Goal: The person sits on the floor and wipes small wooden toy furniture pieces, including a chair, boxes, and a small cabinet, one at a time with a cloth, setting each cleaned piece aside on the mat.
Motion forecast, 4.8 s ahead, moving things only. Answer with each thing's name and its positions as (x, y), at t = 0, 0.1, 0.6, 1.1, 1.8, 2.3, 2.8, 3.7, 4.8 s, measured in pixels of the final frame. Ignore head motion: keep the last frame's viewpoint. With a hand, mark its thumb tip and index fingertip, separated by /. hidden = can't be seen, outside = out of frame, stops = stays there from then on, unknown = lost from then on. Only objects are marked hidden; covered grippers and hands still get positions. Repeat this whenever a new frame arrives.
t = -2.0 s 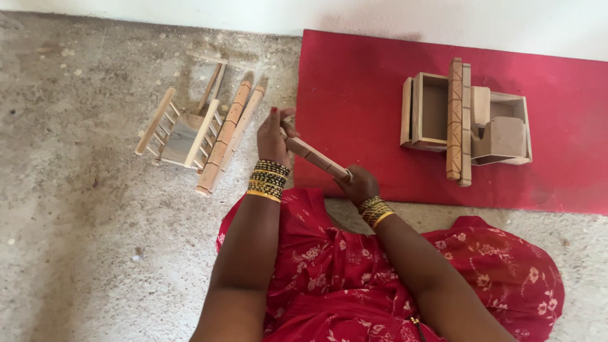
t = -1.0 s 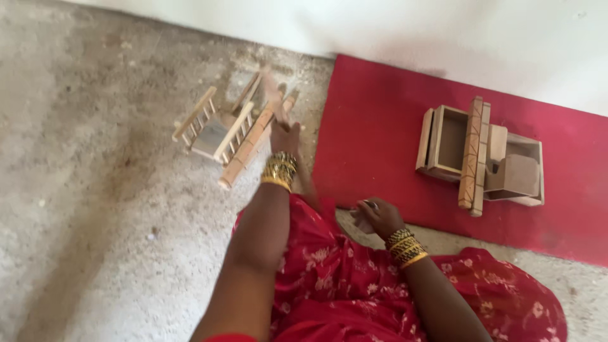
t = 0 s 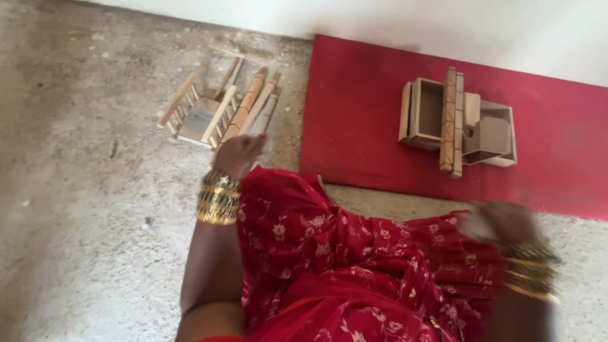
orange zigzag-carved wooden stick: (448, 120) (448, 120) (448, 120) (448, 120) (439, 121) (423, 118) (340, 150) (342, 149) (348, 152)
light grey wiping cloth: (474, 225) (504, 247) (461, 237) (435, 245) (419, 181) (411, 180) (400, 197) (502, 204) (527, 221)
left hand: (270, 138)/(261, 157) (264, 152)/(248, 174) (268, 161)/(250, 179) (286, 175)/(270, 171) (353, 164)/(345, 158) (354, 153)/(348, 148) (286, 118)/(295, 119) (299, 117)/(312, 115) (307, 115)/(317, 113)
right hand: (471, 215)/(465, 212) (501, 222)/(506, 222) (463, 225)/(466, 222) (435, 220)/(441, 228) (417, 170)/(434, 169) (417, 166)/(414, 170) (397, 186)/(398, 182) outside outside

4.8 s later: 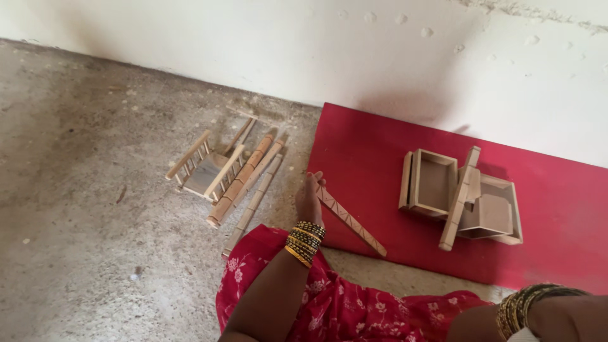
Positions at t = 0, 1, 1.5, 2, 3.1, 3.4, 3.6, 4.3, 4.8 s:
orange zigzag-carved wooden stick: (346, 217) (350, 215) (343, 212) (330, 178) (248, 192) stops
pale grooved wooden stick: (460, 198) (460, 198) (460, 198) (460, 198) (456, 193) (449, 196) (411, 159) (344, 210) (351, 215)
light grey wiping cloth: (523, 335) (451, 257) (347, 209) (357, 234) (438, 225) (431, 234) (410, 226) (386, 223) (322, 193)
left hand: (309, 176)/(320, 173) (322, 176)/(333, 181) (312, 175)/(322, 170) (339, 184)/(338, 193) (288, 167)/(286, 161) (325, 200)/(322, 193) (316, 176)/(313, 169) (310, 165)/(318, 164) (312, 173)/(317, 160)
right hand: outside (511, 228)/(472, 197) (337, 216)/(346, 208) (346, 243)/(352, 234) (426, 232)/(447, 235) (420, 226)/(420, 229) (399, 231)/(394, 230) (375, 233)/(382, 222) (317, 202)/(327, 189)

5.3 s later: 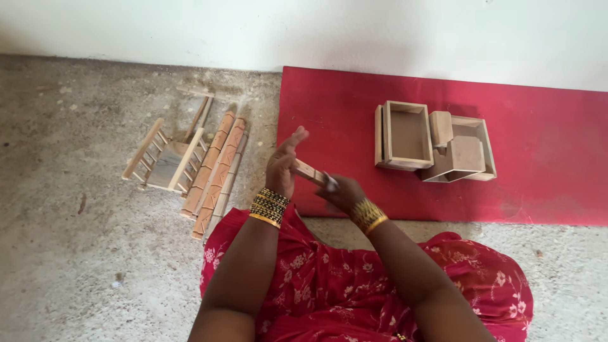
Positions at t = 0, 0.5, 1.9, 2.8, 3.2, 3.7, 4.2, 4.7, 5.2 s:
pale grooved wooden stick: (325, 181) (321, 181) (321, 180) (212, 160) (212, 169) stops
shallow wooden tray: (408, 135) (408, 135) (408, 135) (408, 135) (407, 134) (395, 163) (349, 202) (303, 159) (304, 152)
light grey wiping cloth: (328, 183) (347, 196) (353, 201) (360, 200) (390, 166) (391, 192) (418, 214) (489, 216) outside
left hand: (295, 161)/(304, 137) (291, 151)/(297, 131) (298, 148)/(298, 134) (220, 164)/(204, 164) (231, 156)/(216, 149) (280, 155)/(269, 145) (295, 139)/(309, 140) (241, 146)/(266, 138) (236, 146)/(262, 131)
right hand: (317, 191)/(325, 189) (331, 197)/(337, 196) (342, 199)/(348, 203) (352, 198)/(358, 192) (383, 168)/(398, 155) (382, 187)/(389, 185) (409, 196)/(400, 196) (506, 198)/(479, 201) outside

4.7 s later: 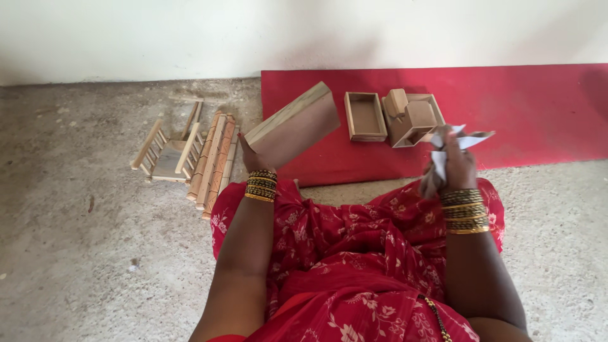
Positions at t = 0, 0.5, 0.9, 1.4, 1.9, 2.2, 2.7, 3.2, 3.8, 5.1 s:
shallow wooden tray: (292, 126) (292, 116) (283, 120) (297, 146) (316, 157) (307, 157) (306, 155) (304, 157) (309, 152) (308, 135)
light grey wiping cloth: (447, 152) (534, 162) (512, 163) (440, 156) (316, 140) (322, 142) (323, 143) (319, 142) (349, 162) (333, 135)
left hand: (236, 131)/(255, 127) (232, 129)/(252, 119) (232, 138)/(234, 131) (260, 139)/(271, 154) (293, 148)/(295, 165) (277, 149)/(286, 168) (275, 147)/(284, 167) (283, 147)/(286, 170) (254, 145)/(272, 150) (268, 152)/(289, 145)
right hand: (455, 134)/(437, 143) (556, 140)/(528, 142) (521, 142)/(501, 146) (445, 141)/(432, 150) (318, 132)/(316, 134) (318, 137)/(313, 145) (316, 155)/(306, 145) (314, 158)/(308, 152) (347, 136)/(337, 139) (328, 133)/(342, 119)

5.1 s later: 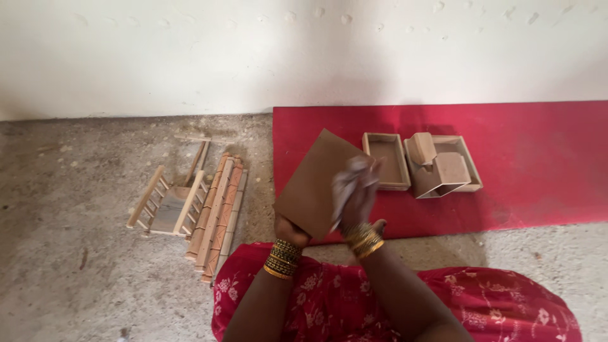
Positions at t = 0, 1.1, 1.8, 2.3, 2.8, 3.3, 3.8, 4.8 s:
shallow wooden tray: (321, 184) (317, 202) (328, 198) (323, 205) (237, 191) (235, 196) (243, 198) (243, 198)
light grey wiping cloth: (350, 186) (352, 194) (321, 196) (338, 197) (376, 196) (408, 202) (372, 207) (431, 207)
left hand: (277, 199)/(301, 190) (298, 202)/(286, 177) (310, 194)/(299, 178) (311, 198)/(292, 179) (227, 206)/(210, 218) (235, 222)/(220, 226) (340, 207)/(345, 205) (370, 198)/(372, 177)
right hand: (344, 184)/(360, 168) (350, 189)/(360, 182) (315, 214)/(315, 205) (337, 209)/(332, 205) (383, 208)/(381, 199) (422, 215)/(424, 201) (389, 216)/(386, 203) (446, 201)/(444, 193)

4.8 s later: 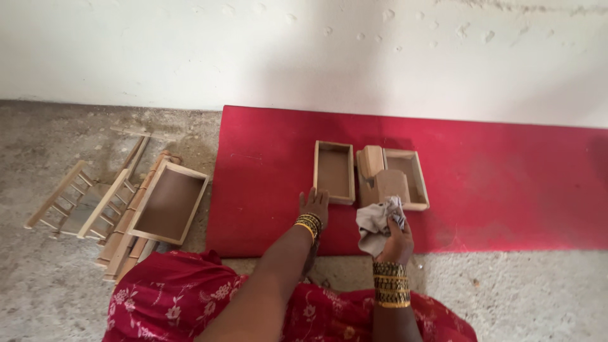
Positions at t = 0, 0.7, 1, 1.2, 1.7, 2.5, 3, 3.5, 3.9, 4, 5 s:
shallow wooden tray: (334, 172) (288, 199) (270, 213) (272, 208) (267, 217) (262, 210) (260, 196) (267, 201) (273, 227) (272, 225) (265, 226)
light grey wiping cloth: (379, 223) (366, 224) (318, 201) (263, 210) (276, 194) (229, 223) (243, 231) (330, 195) (332, 194) (343, 194) (266, 222)
left hand: (322, 208)/(327, 186) (278, 199)/(276, 205) (242, 203)/(257, 216) (241, 210)/(268, 216) (252, 209)/(273, 219) (216, 203)/(241, 200) (214, 209)/(237, 201) (210, 202)/(237, 199) (233, 205)/(248, 204) (234, 208)/(242, 195) (246, 203)/(241, 199)
right hand: (393, 218)/(393, 210) (377, 216)/(376, 209) (321, 207)/(321, 200) (254, 233)/(251, 205) (265, 212)/(264, 196) (236, 231)/(236, 208) (246, 239)/(250, 214) (342, 183)/(331, 179) (354, 182)/(342, 178) (364, 183)/(353, 181) (250, 229)/(249, 223)

